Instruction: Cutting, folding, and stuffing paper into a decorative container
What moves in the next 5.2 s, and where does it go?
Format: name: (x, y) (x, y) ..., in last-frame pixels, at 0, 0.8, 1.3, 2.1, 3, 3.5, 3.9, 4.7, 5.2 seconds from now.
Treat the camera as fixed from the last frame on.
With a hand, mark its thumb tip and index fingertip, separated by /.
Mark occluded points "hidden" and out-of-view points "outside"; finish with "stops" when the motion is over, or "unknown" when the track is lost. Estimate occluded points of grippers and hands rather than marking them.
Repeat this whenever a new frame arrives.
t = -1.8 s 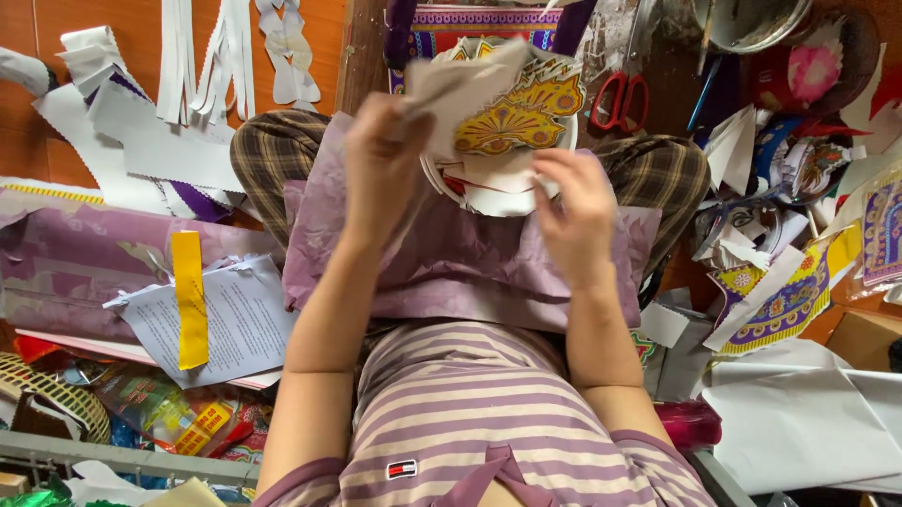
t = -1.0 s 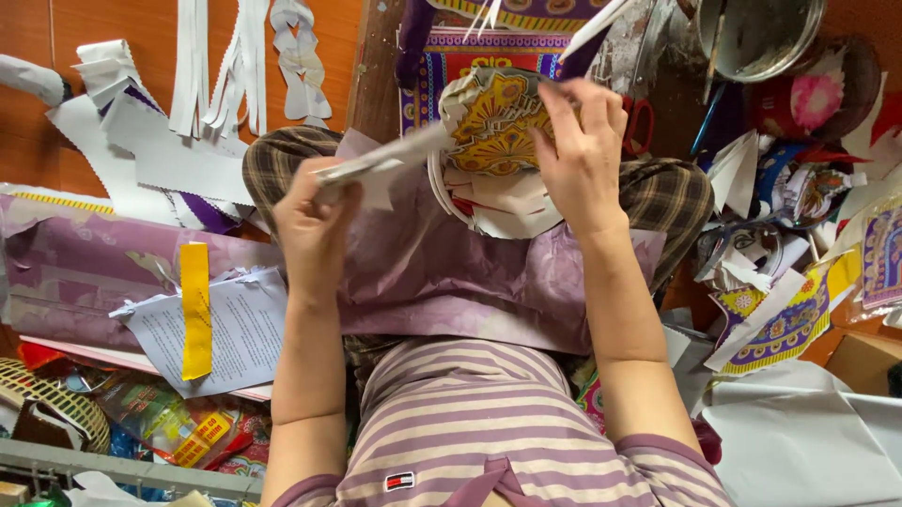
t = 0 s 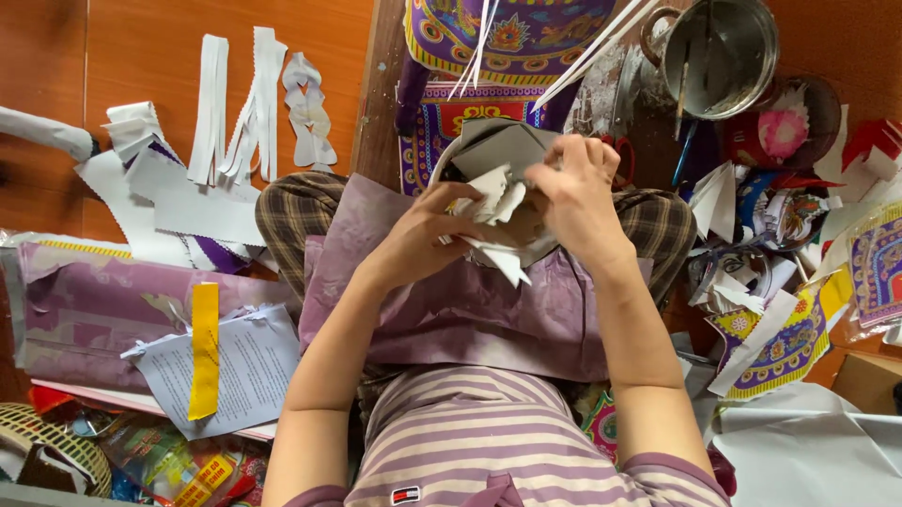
stack of folded white paper: (490, 251) (486, 219) (489, 208) (434, 184) (478, 245) (479, 262) (473, 259) (472, 282) (460, 274)
stack of yellow patterned cutouts: (496, 194) (489, 194) (508, 193) (434, 154) (521, 206) (530, 232) (527, 226) (520, 261) (508, 273)
left hand: (471, 245)/(482, 238) (476, 212)/(479, 211) (477, 225)/(486, 173) (417, 182)/(399, 154) (483, 265)/(458, 208) (475, 274)/(462, 221) (468, 271)/(452, 230) (480, 292)/(481, 244) (467, 283)/(469, 238)
right hand: (532, 183)/(528, 173) (512, 192)/(494, 176) (516, 202)/(507, 177) (587, 210)/(580, 195) (531, 240)/(525, 218) (514, 269)/(534, 223) (531, 254)/(551, 243) (495, 273)/(520, 218) (485, 293)/(496, 279)

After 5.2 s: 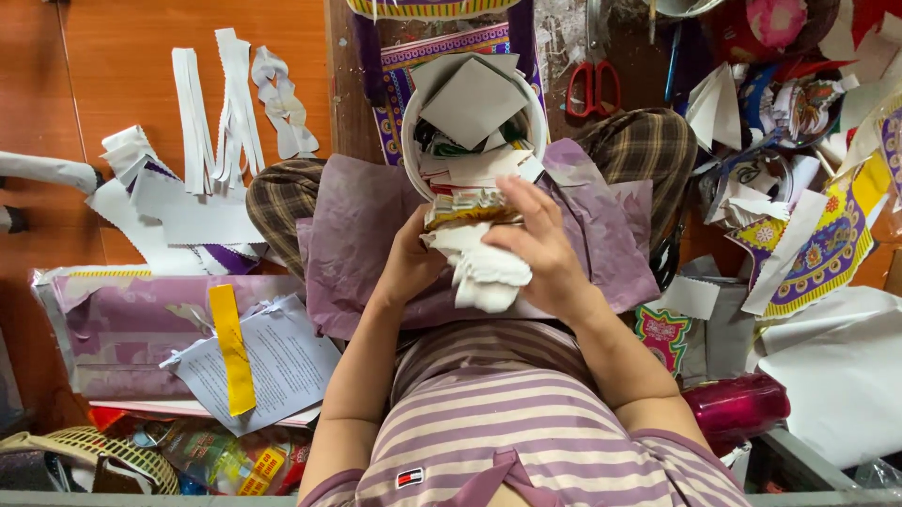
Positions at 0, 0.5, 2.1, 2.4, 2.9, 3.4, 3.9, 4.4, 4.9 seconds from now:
stack of folded white paper: (454, 242) (467, 232) hidden hidden hidden (436, 181) (498, 245) (574, 198) (572, 162)
stack of yellow patterned cutouts: (476, 225) (541, 186) outside outside outside hidden hidden hidden hidden
right hand: (475, 254)/(481, 238) (523, 191)/(545, 176) outside outside outside (861, 489)/(851, 460) (595, 272)/(580, 240) (606, 199)/(615, 192) (615, 164)/(621, 161)

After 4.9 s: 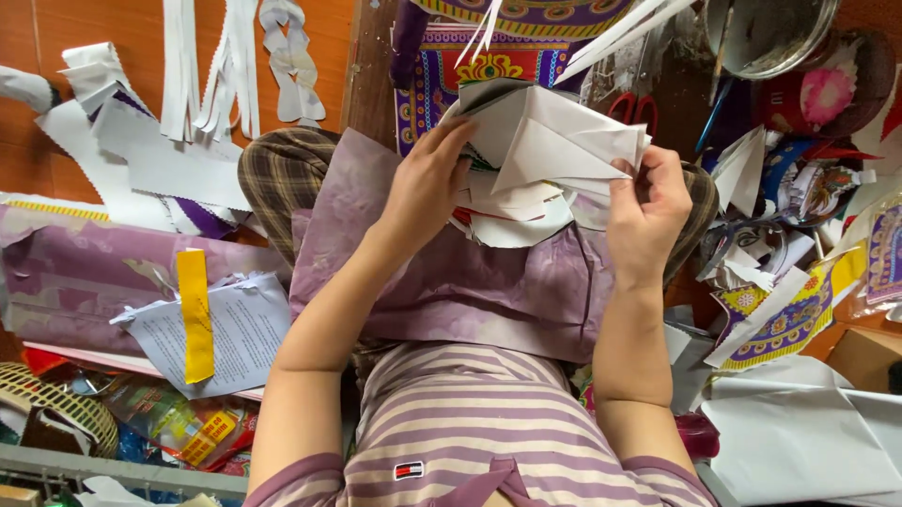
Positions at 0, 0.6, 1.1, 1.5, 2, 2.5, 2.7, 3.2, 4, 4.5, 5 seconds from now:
stack of folded white paper: (567, 144) (534, 163) (473, 152) (390, 156) (395, 128) (301, 141) (302, 230) (424, 290) (489, 296) (492, 293) (497, 293)
grey folded paper pieces: (496, 115) (526, 113) hidden hidden hidden hidden hidden hidden hidden hidden hidden
stack of red and white paper sheets: (513, 211) (513, 211) (513, 211) (513, 211) (513, 211) (495, 187) (497, 180) (517, 186) (507, 160) (506, 182) (498, 197)
left hand: (466, 163)/(477, 124) (512, 184)/(507, 97) (462, 162)/(459, 139) (419, 179)/(409, 155) (402, 152)/(378, 116) (319, 165)/(275, 134) (259, 235)/(305, 227) (417, 292)/(420, 286) (468, 307)/(476, 287) (470, 302)/(479, 286) (487, 292)/(489, 279)
right hand: (612, 159)/(619, 156) (568, 180)/(569, 156) (579, 146)/(581, 130) (574, 111)/(570, 107) (538, 165)/(538, 132) (530, 192)/(520, 177) (539, 143)/(533, 151) (515, 231)/(519, 182) (516, 183)/(518, 174) (529, 182)/(543, 188) (520, 164)/(511, 157)

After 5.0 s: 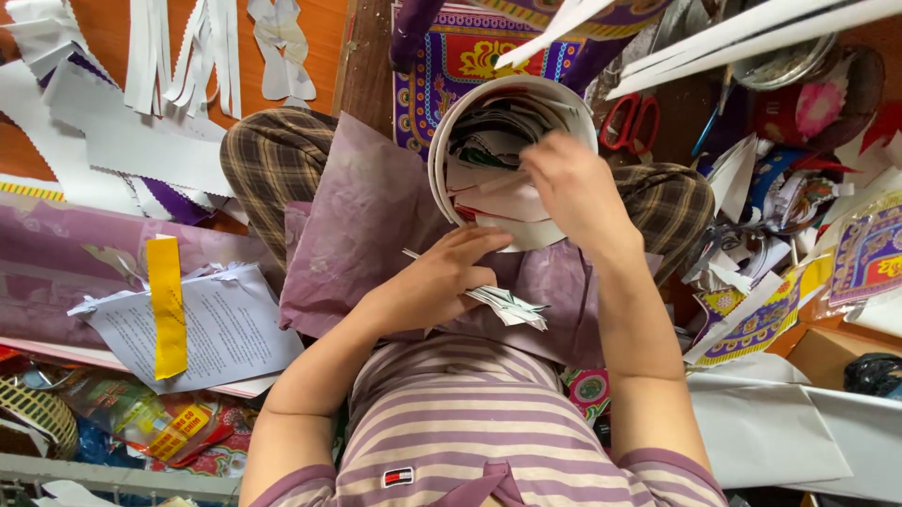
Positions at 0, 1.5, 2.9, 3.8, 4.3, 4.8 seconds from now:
stack of folded white paper: (496, 301) (495, 287) (503, 289) (500, 283) (496, 290) (499, 278)
bundle of green and white paper strips: (500, 130) (484, 133) (491, 121) (749, 148) (746, 196) outside
stack of red and white paper sheets: (500, 197) (516, 174) stops
left hand: (486, 298)/(489, 286) (484, 288)/(485, 277) (495, 287)/(497, 273) (490, 285)/(488, 274) (488, 287)/(484, 275) (488, 276)/(481, 265)
right hand: (530, 167)/(521, 159) (507, 152)/(503, 126) (510, 141)/(500, 99) (757, 161)/(805, 120) (764, 203)/(782, 191) outside

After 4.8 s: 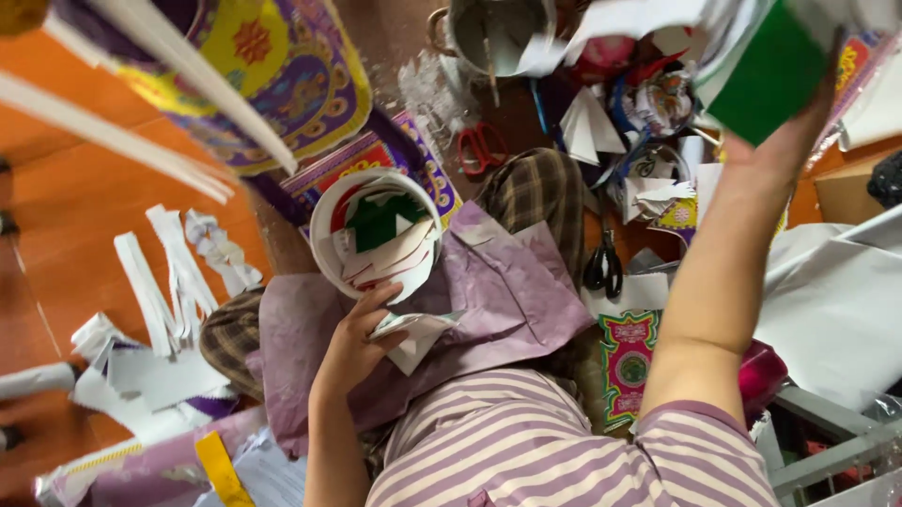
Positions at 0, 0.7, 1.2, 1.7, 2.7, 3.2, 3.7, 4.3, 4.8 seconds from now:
stack of folded white paper: (416, 335) (416, 321) (422, 314) (432, 307) (416, 316) (418, 320) (379, 360) (384, 383) (390, 354)
bundle of green and white paper strips: (768, 63) outside (702, 10) stops
pointed green paper pieces: (383, 221) (383, 221) (383, 221) (383, 221) (384, 221) (402, 200) (372, 313) hidden hidden
stack of red and white paper sheets: (395, 262) (395, 262) (395, 262) (395, 262) (395, 262) (395, 262) (395, 262) (395, 262) (377, 232)
left hand: (406, 338)/(394, 334) (410, 328)/(405, 322) (415, 320)/(412, 315) (421, 313)/(416, 301) (415, 319)/(405, 310) (412, 324)/(405, 315) (355, 348)/(360, 337) (368, 397)/(358, 349) (378, 368)/(377, 353)
right hand: (803, 58)/(807, 23) (794, 14)/(794, 6) (753, 26)/(763, 17) (489, 147)/(470, 139) (410, 191)/(411, 188) (439, 183)/(442, 187) (407, 299)/(402, 296) (391, 242)/(385, 240) (385, 265)/(378, 245)

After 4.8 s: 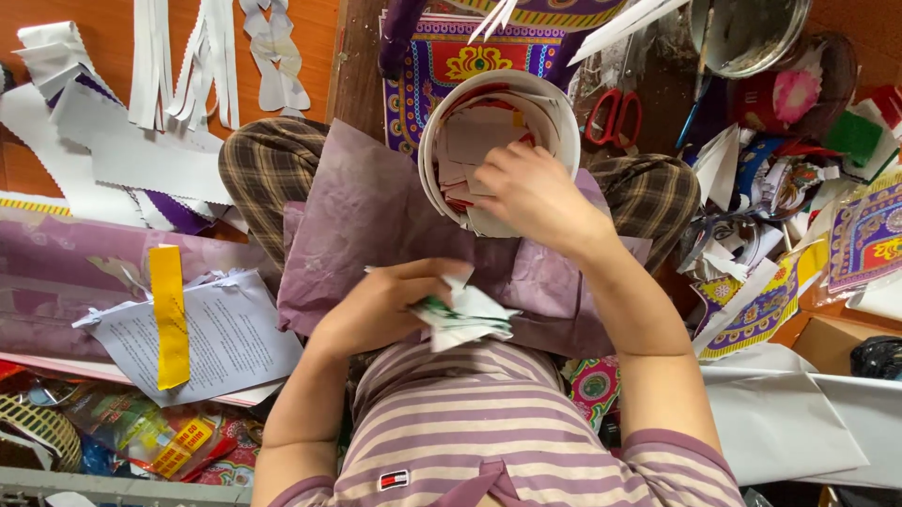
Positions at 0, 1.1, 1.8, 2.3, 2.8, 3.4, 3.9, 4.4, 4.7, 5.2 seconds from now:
stack of folded white paper: (462, 315) (477, 290) (479, 293) (480, 287) (484, 286) stops
stack of red and white paper sheets: (482, 158) (488, 158) (488, 149) (496, 127) (498, 125) (497, 102) (500, 97) (499, 97) (495, 97) (495, 105)
left hand: (438, 319)/(453, 309) (444, 289)/(465, 281) (454, 292)/(473, 277) stops
right hand: (481, 204)/(489, 181) (534, 137)/(529, 135) (521, 140)/(514, 147) (522, 161)/(506, 161) (496, 170)/(485, 148) (525, 135)/(518, 125) (516, 146)/(504, 110) (521, 155)/(512, 123) (513, 170)/(511, 139) (516, 211)/(504, 158)

